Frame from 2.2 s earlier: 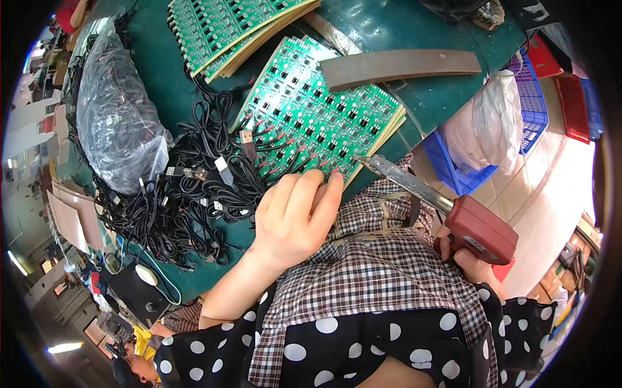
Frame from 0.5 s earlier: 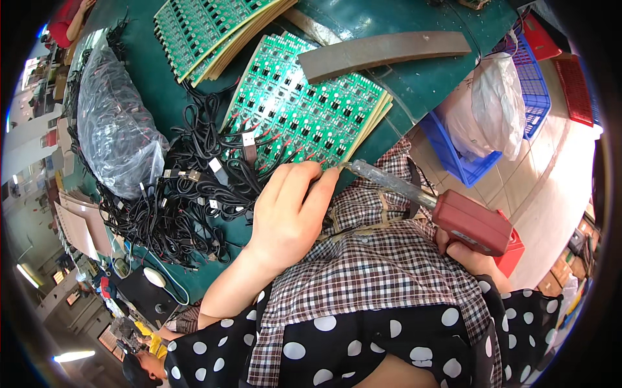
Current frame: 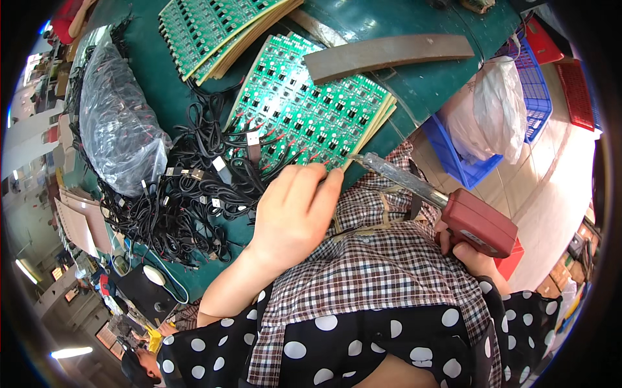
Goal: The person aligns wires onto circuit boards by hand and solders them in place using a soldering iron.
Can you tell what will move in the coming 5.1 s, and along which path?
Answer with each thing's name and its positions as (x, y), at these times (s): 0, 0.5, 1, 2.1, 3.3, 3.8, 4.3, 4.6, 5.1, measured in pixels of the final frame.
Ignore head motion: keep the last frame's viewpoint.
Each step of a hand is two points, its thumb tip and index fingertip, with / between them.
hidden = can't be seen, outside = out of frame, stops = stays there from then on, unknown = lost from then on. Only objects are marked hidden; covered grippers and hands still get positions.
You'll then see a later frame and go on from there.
red soldering gun: (465, 215) (489, 201) (497, 199) (487, 179) (459, 189) (468, 186) (459, 188) (464, 190) (489, 168)
black USB cable: (323, 178) (305, 221) (305, 221) hidden hidden hidden hidden hidden hidden
black USB cable: hidden (198, 105) (197, 149) (198, 147) (202, 150) (206, 148) (209, 147) (208, 145) (213, 155)
left hand: (323, 193)/(338, 170) (302, 214)/(280, 183) (276, 178)/(246, 171) (273, 144)/(272, 133) (277, 168)/(280, 135) (282, 167)/(282, 137) (286, 165)/(290, 138) (285, 168)/(289, 135) (283, 179)/(275, 157)
right hand: (446, 257)/(444, 200) (471, 242)/(461, 200) (480, 240)/(477, 194) (469, 240)/(457, 172) (440, 249)/(433, 204) (451, 246)/(444, 180) (440, 247)/(437, 186) (436, 253)/(432, 196) (480, 226)/(468, 172)

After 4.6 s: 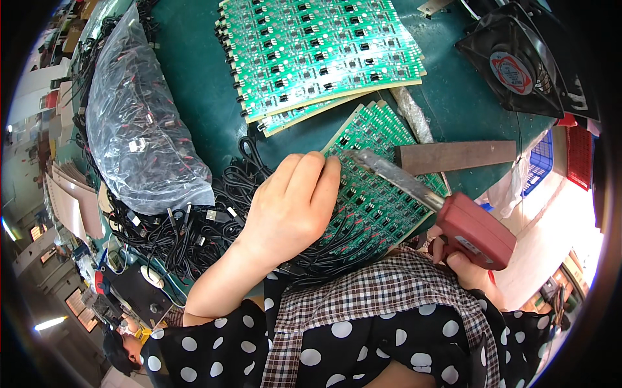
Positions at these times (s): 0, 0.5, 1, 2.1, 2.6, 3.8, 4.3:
red soldering gun: (461, 219) (484, 206) (488, 210) (490, 214) (490, 212) (457, 201) (444, 217)
black USB cable: hidden hidden (199, 227) (257, 240) (273, 221) (404, 256) (401, 262)
left hand: (320, 186)/(333, 158) (320, 197)/(318, 177) (200, 223)/(195, 215) (258, 236)/(267, 218) (295, 228)/(286, 208) (394, 253)/(390, 249) (391, 256)/(393, 250)
right hand: (434, 267)/(434, 221) (472, 249)/(465, 204) (473, 250)/(468, 208) (474, 253)/(473, 208) (471, 251)/(475, 205) (411, 246)/(425, 211) (406, 253)/(441, 193)

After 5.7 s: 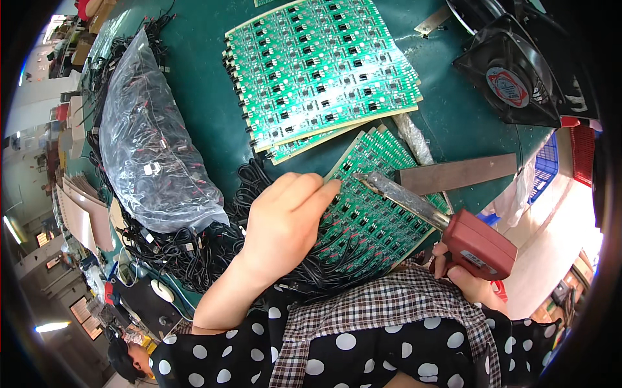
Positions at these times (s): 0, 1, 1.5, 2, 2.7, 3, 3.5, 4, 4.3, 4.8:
red soldering gun: (466, 234) (463, 233) (534, 299) hidden (473, 255) (471, 256) (476, 259) (464, 260) (459, 258) (455, 257)
black USB cable: (253, 182) (255, 181) (271, 188) (287, 208) (264, 181) (265, 184) (263, 205) (268, 197) stops
left hand: (314, 204)/(334, 183) (322, 211)/(332, 183) (306, 211)/(322, 187) (216, 144)/(219, 97) (329, 214)/(340, 201) (327, 211)/(336, 198) (318, 246)/(323, 224) (332, 222)/(340, 207) (329, 216)/(335, 204) unknown
right hand: (440, 278)/(444, 225) (444, 277)/(446, 217) (502, 288)/(502, 277) unknown

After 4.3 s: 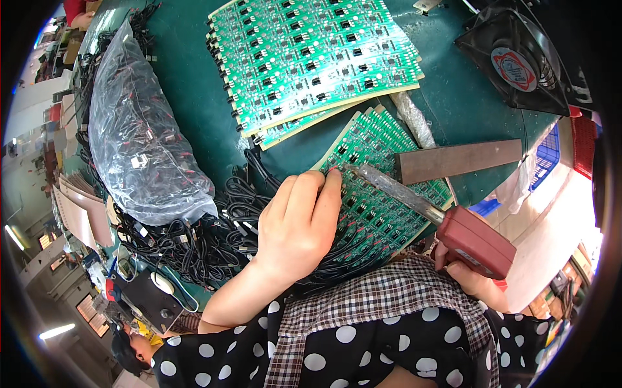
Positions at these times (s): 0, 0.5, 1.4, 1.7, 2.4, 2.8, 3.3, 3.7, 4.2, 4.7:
red soldering gun: (462, 231) (457, 230) (465, 227) (460, 227) (473, 227) (493, 217) (497, 217) (494, 218) (491, 218) (481, 227)
black USB cable: hidden hidden hidden hidden hidden hidden (184, 245) (176, 235) (255, 168) (247, 158)
right hand: (439, 273)/(440, 235) (435, 275)/(438, 229) (444, 274)/(444, 218) (440, 275)/(440, 217) (450, 268)/(449, 224) (477, 256)/(472, 214) (481, 257)/(478, 214) (477, 256)/(474, 213) (473, 258)/(470, 212) (465, 268)/(458, 221)

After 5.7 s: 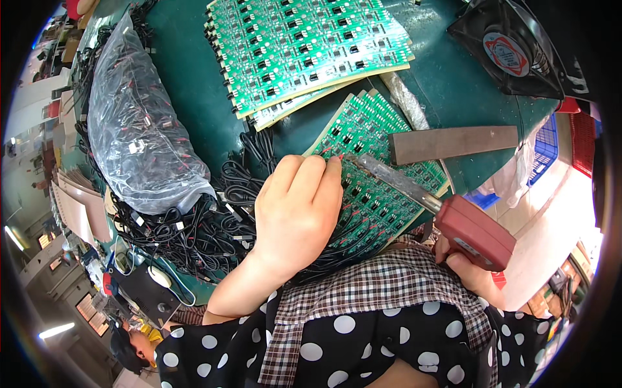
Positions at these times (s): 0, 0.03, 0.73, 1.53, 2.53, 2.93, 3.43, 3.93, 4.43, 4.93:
red soldering gun: (460, 221) (460, 221) (472, 220) (458, 225) (488, 207) (484, 214) (476, 223) (465, 223) (462, 226) (455, 224)
black USB cable: hidden hidden hidden hidden (97, 155) (192, 192) (230, 194) (238, 193) stops
left hand: (327, 179)/(334, 162) (327, 179)/(335, 162) (324, 173)/(335, 159) (323, 183)/(346, 165) (95, 159)/(91, 155) (209, 171)/(207, 157) (341, 177)/(345, 170) (338, 196)/(349, 171) stops
right hand: (440, 268)/(438, 218) (439, 268)/(437, 219) (444, 268)/(449, 212) (432, 270)/(445, 213) (476, 248)/(469, 209) (467, 257)/(459, 218) (458, 268)/(458, 218) (447, 267)/(451, 206) (444, 268)/(450, 207) (437, 268)/(443, 209)

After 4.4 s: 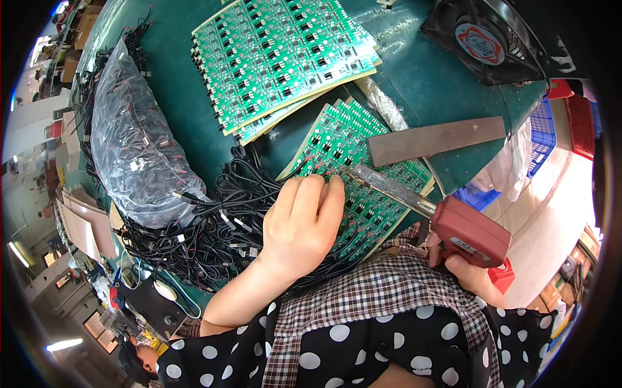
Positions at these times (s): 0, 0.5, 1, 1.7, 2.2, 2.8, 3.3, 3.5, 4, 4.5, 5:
red soldering gun: (455, 222) (449, 221) (463, 220) (452, 225) (454, 227) (471, 211) (490, 206) (492, 221) (487, 230) (483, 226) (474, 226)
black USB cable: hidden hidden hidden hidden hidden hidden hidden hidden (258, 183) (306, 196) (259, 201)
left hand: (323, 199)/(335, 177) (325, 199)/(331, 176) (324, 191)/(331, 176) (324, 203)/(340, 181) (326, 205)/(341, 182) (333, 211)/(337, 185) (312, 197)/(318, 172) (290, 196)/(271, 163) (254, 182)/(251, 176) (322, 190)/(323, 182) (343, 196)/(344, 189)
right hand: (439, 266)/(441, 204) (434, 267)/(435, 207) (456, 261)/(445, 216) (436, 267)/(438, 213) (434, 268)/(439, 216) (451, 251)/(445, 222) (477, 242)/(474, 200) (475, 258)/(476, 211) (473, 271)/(473, 220) (467, 266)/(464, 220) (462, 268)/(457, 224)

